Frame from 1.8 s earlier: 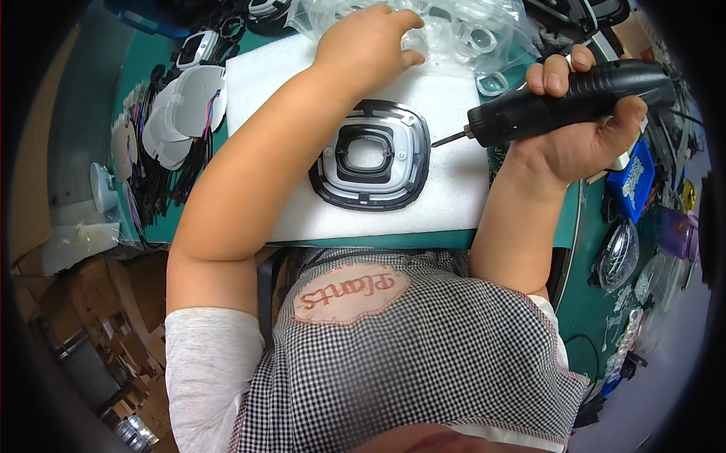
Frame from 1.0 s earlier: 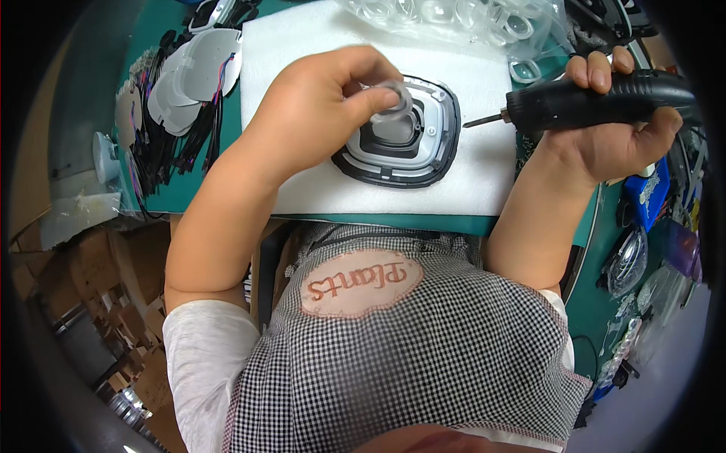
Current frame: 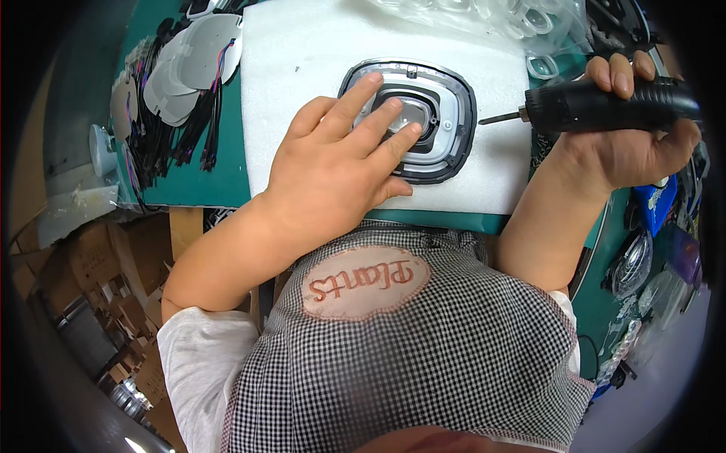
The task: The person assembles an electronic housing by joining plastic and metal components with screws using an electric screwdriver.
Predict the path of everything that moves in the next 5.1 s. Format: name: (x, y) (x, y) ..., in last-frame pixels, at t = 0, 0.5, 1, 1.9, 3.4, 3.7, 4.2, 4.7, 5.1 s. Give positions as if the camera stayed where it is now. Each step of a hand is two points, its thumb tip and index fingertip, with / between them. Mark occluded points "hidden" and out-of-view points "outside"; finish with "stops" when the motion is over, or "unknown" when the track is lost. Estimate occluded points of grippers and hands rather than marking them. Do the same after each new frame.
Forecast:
black electric screwdriver: (610, 106) (614, 116) (624, 122) (622, 112) (611, 120) (613, 108) (646, 137) (686, 245) (678, 220)
small black retaining ring: hidden hidden hidden (346, 37) (408, 119) stops
white plate with red and blue wires: (209, 50) (209, 50) (209, 50) (209, 50) (209, 50) (216, 47) (199, 60) (226, 59) (258, 70)
left hand: (393, 185)/(413, 134) (397, 190)/(424, 126) (404, 173)/(418, 119) (321, 60)/(319, 44) (346, 113)/(351, 72) (239, 67)/(192, 33) (160, 67)/(126, 47) (203, 163)/(217, 22) (242, 170)/(245, 33)
right hand: (688, 143)/(666, 90) (694, 161)/(673, 89) unknown

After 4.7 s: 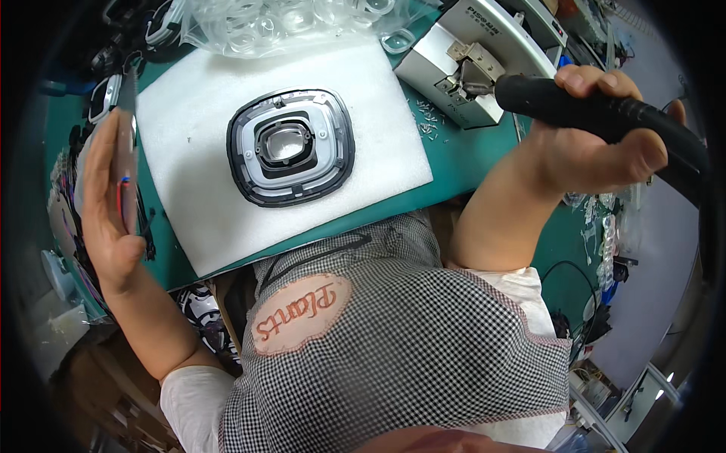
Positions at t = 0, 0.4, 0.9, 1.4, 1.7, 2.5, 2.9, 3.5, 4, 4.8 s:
black electric screwdriver: (601, 116) (581, 99) (510, 102) (450, 93) (434, 84) (346, 72) (478, 46) (581, 90) (576, 91) (560, 85)
white plate with red and blue wires: (127, 153) (155, 152) (241, 161) (283, 150) (284, 150) (281, 152) (291, 147) stops
small silver screw: hidden hidden (396, 124) (337, 135) (323, 134) (305, 135) stops
left hand: (136, 247)/(112, 122) (168, 242)/(136, 124) (244, 219)/(222, 121) (280, 201)/(289, 108) (281, 204)/(289, 111) (283, 200)/(289, 110) (284, 202)/(285, 114) (284, 204)/(290, 110) (283, 204)/(290, 111) (285, 207)/(284, 112)
right hand: (661, 168)/(672, 100) (639, 125)/(652, 78) (650, 168)/(533, 47) (637, 191)/(485, 41) (614, 186)/(454, 15) (486, 234)/outside (590, 91)/outside (638, 96)/(635, 56) (636, 103)/(639, 58) (655, 132)/(619, 33)

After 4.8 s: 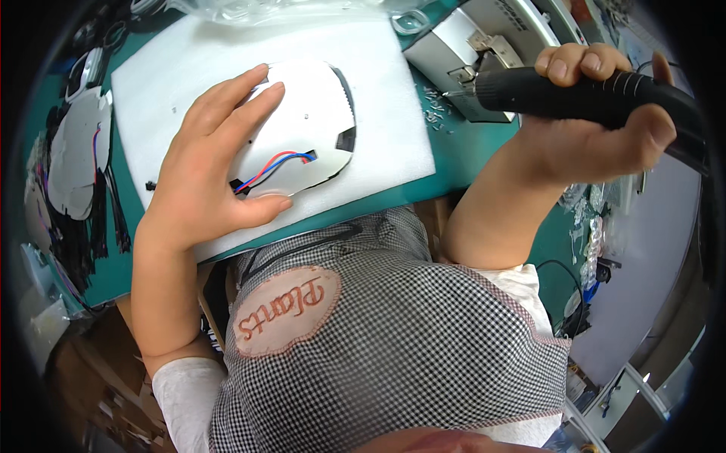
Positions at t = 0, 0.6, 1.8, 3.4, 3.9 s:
black electric screwdriver: (590, 100) (400, 103) (233, 160) (409, 40) (389, 72)
small silver screw: (445, 94) (291, 134) (266, 130) (272, 127) (274, 128)
left hand: (274, 197)/(281, 89) (278, 197)/(245, 72) (283, 179)/(247, 62) (288, 183)/(245, 65) (284, 174)/(242, 73)

